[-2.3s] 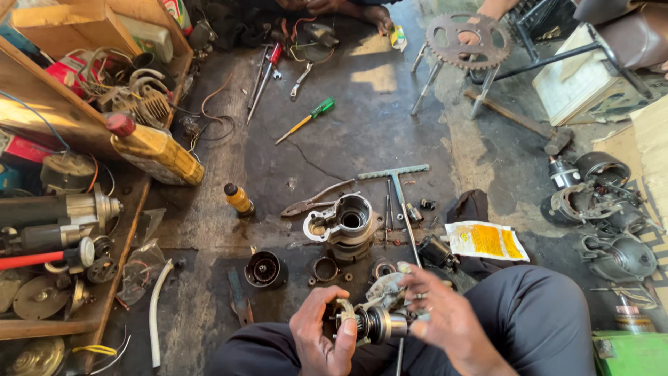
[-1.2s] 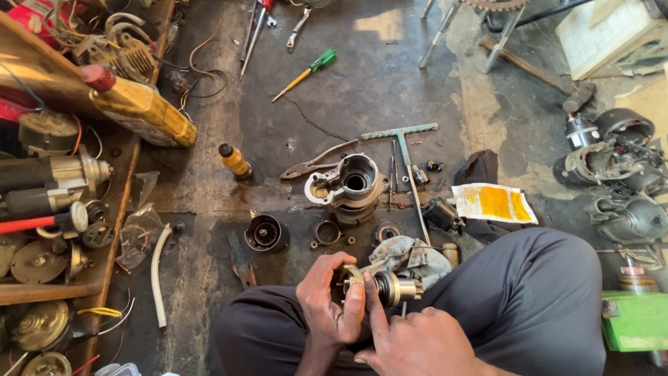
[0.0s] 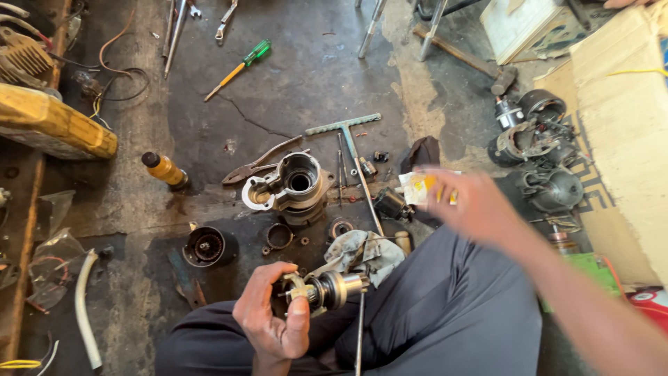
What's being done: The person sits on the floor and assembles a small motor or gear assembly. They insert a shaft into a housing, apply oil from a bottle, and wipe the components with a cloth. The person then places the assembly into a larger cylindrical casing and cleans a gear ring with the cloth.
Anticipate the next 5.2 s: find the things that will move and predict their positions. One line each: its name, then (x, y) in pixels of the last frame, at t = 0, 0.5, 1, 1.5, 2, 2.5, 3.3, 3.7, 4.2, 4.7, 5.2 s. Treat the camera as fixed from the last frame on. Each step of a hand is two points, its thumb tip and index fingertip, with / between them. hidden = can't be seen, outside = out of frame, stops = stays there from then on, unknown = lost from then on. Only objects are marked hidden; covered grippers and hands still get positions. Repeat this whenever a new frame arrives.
left hand: (300, 295)/(289, 267) (296, 291)/(283, 266) (287, 288)/(278, 268) (289, 292)/(283, 269) (295, 292)/(288, 269) (301, 293)/(292, 268) (300, 311)/(298, 273) (294, 315)/(292, 274) (301, 318)/(293, 276) (289, 309)/(290, 274) (290, 309)/(291, 275)
right hand: (426, 208)/(424, 177) (428, 212)/(419, 182) (425, 205)/(417, 184) (357, 322)/(360, 240) (339, 315)/(336, 233) (331, 365)/(327, 281) (331, 362)/(325, 278) outside/(328, 293) (327, 373)/(320, 300) (340, 333)/(337, 246) (349, 309)/(339, 232)

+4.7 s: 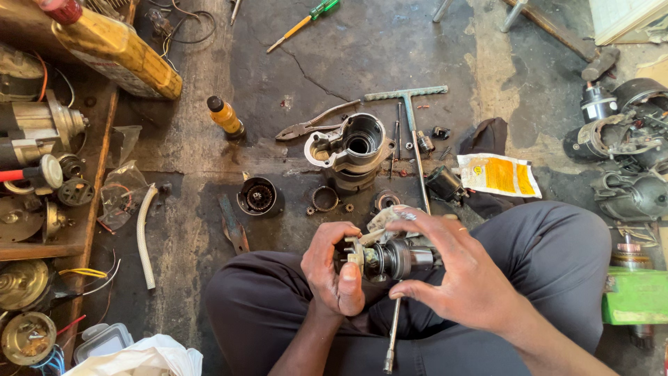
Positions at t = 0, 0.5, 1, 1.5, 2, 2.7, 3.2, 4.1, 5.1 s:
metal pinion gear shaft assembly: (392, 259) (389, 258) (389, 252) (392, 255) (377, 253) (367, 248) (373, 245) (382, 251) (384, 254)
left hand: (352, 261)/(351, 230) (352, 260)/(352, 231) (350, 256)/(348, 227) (358, 258)/(352, 229) (341, 254)/(337, 226) (328, 248)/(328, 222) (334, 243)/(335, 218) (353, 242)/(351, 221) (365, 248)/(358, 223)
right hand: (394, 293)/(406, 209) (406, 273)/(401, 199) (401, 351)/(379, 253) (375, 339)/(375, 260) (439, 261)/(440, 228) (481, 195)/(475, 171) (493, 174)/(488, 153) (401, 274)/(407, 196) (398, 309)/(390, 257)

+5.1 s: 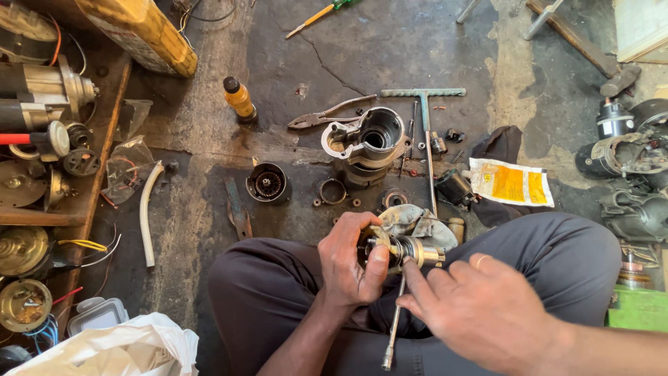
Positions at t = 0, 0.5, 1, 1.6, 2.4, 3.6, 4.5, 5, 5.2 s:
metal pinion gear shaft assembly: (402, 252) (402, 252) (406, 255) (408, 255) (401, 254) (401, 253) (400, 249) (382, 244) (380, 239)
left hand: (383, 244)/(376, 219) (383, 249)/(376, 220) (381, 258)/(374, 225) (381, 258)/(374, 224) (376, 248)/(370, 220) (377, 249)/(371, 221) (377, 244)/(370, 219) (350, 235)/(349, 212) (344, 230)/(343, 207)
right hand: (410, 308)/(406, 256) (406, 328)/(395, 251) (397, 330)/(393, 245) (404, 340)/(394, 256) (426, 279)/(432, 198) (432, 320)/(408, 262) (405, 335)/(399, 261) (486, 207)/(477, 175) (492, 218)/(475, 192)

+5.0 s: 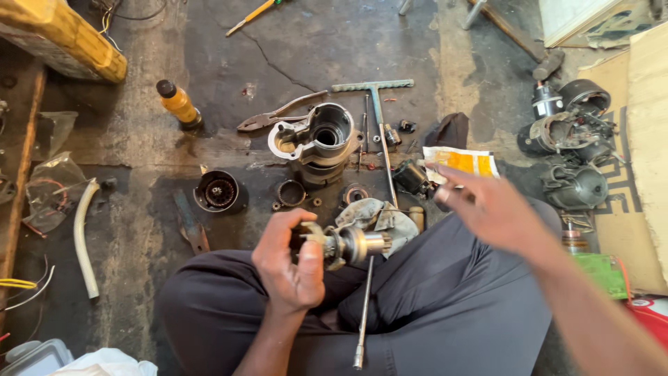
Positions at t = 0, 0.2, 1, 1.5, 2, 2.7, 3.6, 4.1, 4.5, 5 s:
metal pinion gear shaft assembly: (344, 245) (341, 240) (328, 238) (325, 235) (330, 238) (316, 240) (235, 249) (239, 240) (305, 256) (372, 286)
small amber oil bottle with black cap: (178, 104) (178, 104) (178, 104) (178, 104) (178, 104) (178, 104) (178, 104) (200, 122) (385, 203) (443, 234)
stained grey cloth rag: (378, 221) (378, 221) (385, 221) (385, 219) (373, 219) (382, 223) (309, 227) stops
left hand: (311, 239)/(308, 215) (303, 235)/(302, 211) (286, 232)/(286, 209) (266, 224)/(280, 202) (269, 219)/(293, 204) (243, 227)/(269, 203) (152, 255)/(186, 217) (163, 238)/(195, 207) (273, 243)/(277, 214) (332, 260)/(344, 244)
right hand: (444, 196)/(434, 165) (452, 206)/(435, 181) (397, 210)/(404, 209) (405, 209)/(401, 201) (391, 231)/(396, 223) (421, 228)/(403, 222) (183, 125)/(197, 88) (189, 142)/(201, 101) (373, 225)/(389, 189) (477, 240)/(453, 213)

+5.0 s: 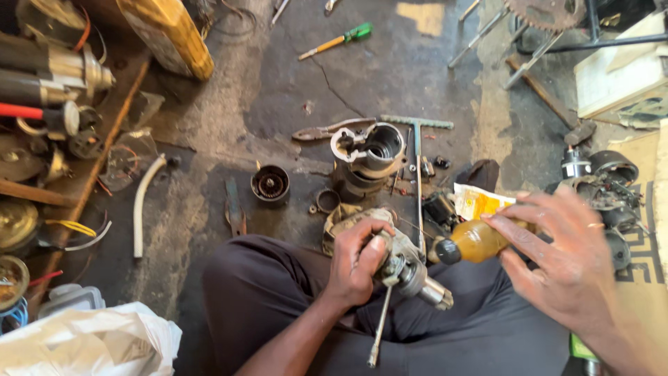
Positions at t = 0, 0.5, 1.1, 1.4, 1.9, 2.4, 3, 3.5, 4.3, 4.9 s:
metal pinion gear shaft assembly: (410, 274) (408, 277) (405, 278) (405, 278) (403, 278) (404, 279) (403, 281) (374, 262) (362, 249) (381, 255)
small amber oil bottle with black cap: (478, 240) (444, 244) (435, 251) (433, 252) (430, 252) (432, 249) (428, 247) (454, 188) (410, 197) (410, 197)
left hand: (380, 243)/(389, 236) (379, 244)/(386, 237) (379, 244)/(386, 235) (378, 243)/(386, 236) (378, 243)/(385, 236) (377, 245)/(384, 236) (375, 247)/(385, 238) (327, 234)/(346, 219) (313, 223)/(332, 209) (340, 226)/(353, 217)
right hand: (507, 251)/(491, 221) (478, 251)/(456, 228) (472, 255)/(449, 234) (473, 254)/(451, 235) (477, 255)/(449, 234) (476, 250)/(450, 230) (464, 262)/(444, 237) (438, 211)/(447, 185) (443, 227)/(455, 198) (419, 267)/(420, 244)

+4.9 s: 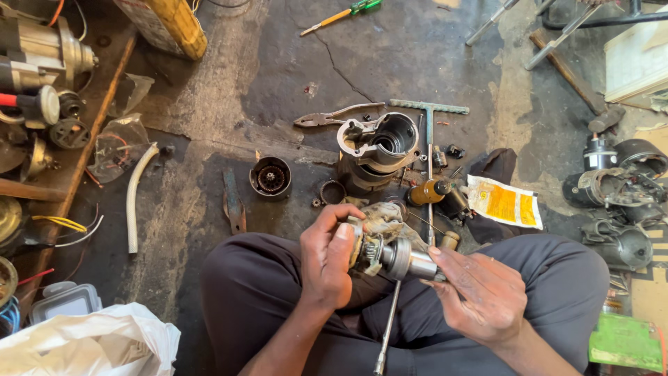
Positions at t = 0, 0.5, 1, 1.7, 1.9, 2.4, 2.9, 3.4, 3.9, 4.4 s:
metal pinion gear shaft assembly: (394, 258) (401, 281) (397, 297) (402, 303) (395, 300) (402, 287) (406, 286) (393, 278) (390, 275) (352, 249)
left hand: (347, 227)/(362, 214) (368, 283)/(375, 237) (356, 293)/(367, 252) (362, 292)/(379, 254) (372, 292)/(383, 253) (371, 277)/(379, 244) (373, 270)/(377, 238) (393, 266)/(391, 238) (392, 257)/(386, 236) (314, 225)/(317, 207)
right hand: (435, 269)/(437, 246) (449, 286)/(448, 267) (443, 310)/(450, 294) (427, 366)/(433, 280) (389, 373)/(400, 275) (412, 340)/(439, 259) (411, 307)/(443, 237) (412, 348)/(418, 279) (414, 325)/(408, 281) (412, 261)/(402, 231)

